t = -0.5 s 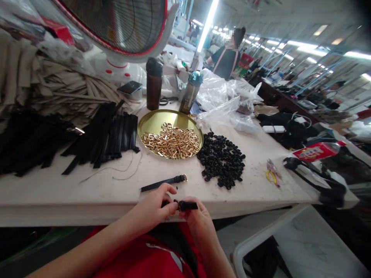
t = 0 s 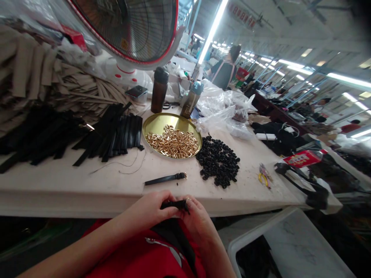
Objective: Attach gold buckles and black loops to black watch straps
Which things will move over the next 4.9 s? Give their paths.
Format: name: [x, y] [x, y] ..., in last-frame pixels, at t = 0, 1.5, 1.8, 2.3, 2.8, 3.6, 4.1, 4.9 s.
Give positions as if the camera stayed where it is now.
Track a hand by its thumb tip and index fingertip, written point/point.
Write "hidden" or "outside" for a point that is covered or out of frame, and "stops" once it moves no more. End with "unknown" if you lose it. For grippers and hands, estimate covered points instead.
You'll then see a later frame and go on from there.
black watch strap with gold buckle: [173, 205] [171, 176] [159, 165] stops
black watch strap: hidden hidden hidden [130, 130] [153, 220] [150, 205] [159, 186] [167, 205]
small black loop: hidden hidden hidden hidden [207, 170] [194, 166] [184, 181] [182, 199]
left hand: [176, 209]/[174, 209] [174, 176]/[172, 175] [147, 147]/[144, 148] [131, 132]/[129, 132] [176, 200]/[173, 198] [165, 190]/[174, 184] [169, 181]/[175, 187] [172, 207]/[177, 209]
right hand: [187, 201]/[183, 204] [185, 176]/[186, 169] [182, 184]/[187, 175] [183, 183]/[185, 176] [207, 170]/[207, 165] [192, 167]/[192, 162] [186, 181]/[185, 181] [182, 198]/[181, 196]

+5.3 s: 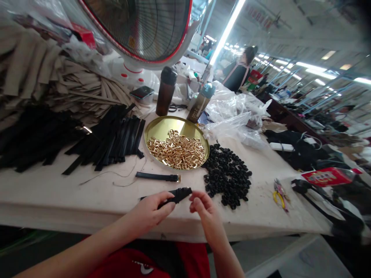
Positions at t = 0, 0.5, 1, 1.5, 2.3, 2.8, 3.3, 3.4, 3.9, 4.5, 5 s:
black watch strap: [167, 202] [165, 188] [170, 207] [164, 225] [167, 218] [165, 214] [167, 216] [165, 216] [167, 225] [177, 219] [173, 223]
small black loop: hidden hidden hidden hidden [215, 198] [205, 186] [190, 201] [188, 203] [183, 218] [188, 214] [184, 219]
left hand: [176, 205]/[177, 204] [174, 190]/[169, 197] [174, 211]/[172, 217] [172, 229]/[169, 233] [173, 222]/[170, 227] [173, 216]/[169, 225] [173, 219]/[174, 223] [171, 219]/[172, 224] [172, 227]/[170, 233] [183, 222]/[184, 230] [176, 229]/[177, 232]
right hand: [195, 198]/[192, 194] [230, 183]/[230, 184] [219, 196]/[219, 195] [234, 206]/[233, 206] [219, 198]/[218, 198] [205, 187]/[205, 189] [193, 204]/[194, 201] [190, 206]/[192, 205] [185, 221]/[184, 210] [191, 215]/[184, 210] [188, 219]/[185, 214]

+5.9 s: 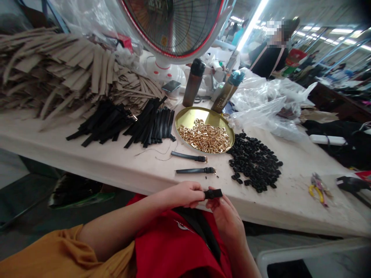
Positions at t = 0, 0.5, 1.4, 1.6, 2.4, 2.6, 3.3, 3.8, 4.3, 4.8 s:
black watch strap: [205, 195] [207, 202] [200, 193] [203, 189] [193, 164] [193, 157] [200, 172] [190, 187] [202, 185] [201, 186]
gold buckle: hidden hidden hidden hidden [214, 148] [211, 151] [217, 175] [214, 183] [205, 191] [201, 184]
left hand: [206, 197]/[202, 202] [207, 206]/[206, 210] [204, 195]/[200, 203] [206, 192]/[204, 198] [196, 165]/[194, 172] [200, 157]/[198, 162] [205, 174]/[204, 183] [204, 188]/[201, 193] [207, 186]/[204, 191] [205, 186]/[200, 194]
right hand: [221, 198]/[214, 191] [223, 195]/[220, 199] [256, 189]/[251, 191] [258, 182]/[249, 180] [214, 149]/[213, 152] [212, 153]/[212, 155] [219, 178]/[219, 172] [216, 186]/[215, 181] [214, 185]/[211, 188] [208, 190]/[207, 191]

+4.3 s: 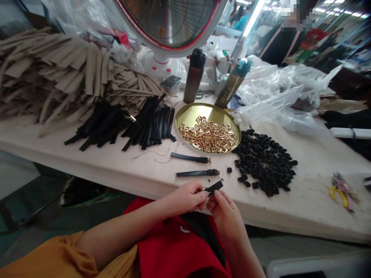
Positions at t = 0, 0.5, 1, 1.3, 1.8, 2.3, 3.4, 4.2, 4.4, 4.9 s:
black watch strap: [203, 192] [201, 193] [208, 197] [209, 192] [203, 184] [200, 184] [205, 190] [200, 198] [199, 204] [199, 213]
gold buckle: [207, 198] [202, 190] [208, 195] [214, 192] [207, 181] [203, 182] [208, 190] [215, 200] [219, 205] [221, 216]
small black loop: [229, 170] [229, 170] [229, 170] [229, 170] [229, 167] [220, 179] [213, 189] [210, 201] [208, 207] hidden
left hand: [208, 194]/[205, 199] [207, 193]/[202, 201] [216, 199]/[204, 203] [215, 195]/[207, 199] [210, 183]/[213, 178] [207, 184]/[207, 188] [208, 193]/[212, 185] [207, 205]/[203, 201] [199, 211]/[202, 208] [198, 224]/[202, 216]
right hand: [216, 192]/[214, 195] [210, 196]/[210, 197] [214, 200]/[214, 199] [216, 194]/[215, 193] [230, 167]/[230, 169] [224, 180]/[220, 180] [216, 190]/[215, 189] [211, 206]/[213, 205] [211, 208]/[213, 208] [205, 212]/[208, 212]

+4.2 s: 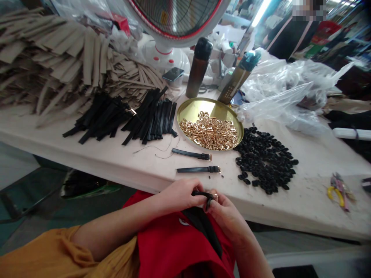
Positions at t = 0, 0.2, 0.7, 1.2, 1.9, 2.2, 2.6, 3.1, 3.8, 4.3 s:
black watch strap: [200, 195] [199, 200] [199, 209] [203, 212] [200, 210] [201, 211] [200, 210] [203, 215] [203, 200] [188, 159]
gold buckle: [215, 197] [220, 201] [220, 211] [219, 215] [221, 215] [223, 216] [221, 214] [222, 221] [218, 199] [209, 160]
left hand: [208, 202]/[203, 197] [199, 207]/[203, 204] [198, 220]/[202, 212] [201, 216]/[204, 216] [197, 218]/[196, 218] [202, 221]/[196, 222] [198, 217]/[193, 221] [201, 219]/[194, 229] [205, 204]/[198, 211] [172, 133]/[168, 130]
right hand: [212, 202]/[214, 202] [211, 204]/[213, 205] [206, 208]/[208, 208] [207, 211]/[207, 214] [209, 210]/[210, 211] [210, 209]/[211, 211] [208, 208]/[208, 211] [211, 215]/[209, 217] [216, 199]/[210, 191] [213, 172]/[217, 166]

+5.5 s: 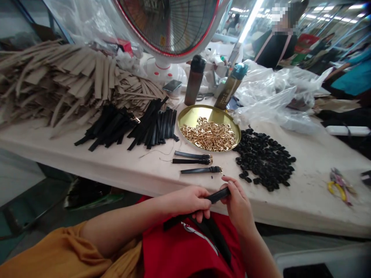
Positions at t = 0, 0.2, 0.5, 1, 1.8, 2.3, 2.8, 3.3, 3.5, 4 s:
black watch strap: [198, 206] [199, 201] [197, 185] [205, 173] [204, 187] [213, 186] [204, 182] [213, 180] [210, 180] [196, 158]
small black loop: hidden hidden hidden [243, 161] [228, 186] [229, 183] [225, 175] [221, 178] [219, 177] hidden
left hand: [210, 208]/[215, 209] [211, 201]/[217, 201] [213, 179]/[215, 178] [216, 173]/[215, 177] [226, 189]/[220, 193] [227, 186]/[223, 193] [223, 179]/[220, 187] [217, 182]/[222, 171] [217, 179]/[219, 170] [202, 156]/[202, 162]
right hand: [231, 182]/[223, 180] [228, 178]/[223, 177] [251, 172]/[250, 171] [244, 162]/[246, 165] [234, 186]/[228, 179] [233, 184]/[229, 178] [230, 179]/[229, 176] [227, 178]/[224, 177] [224, 178]/[220, 177] [221, 143]/[221, 145]

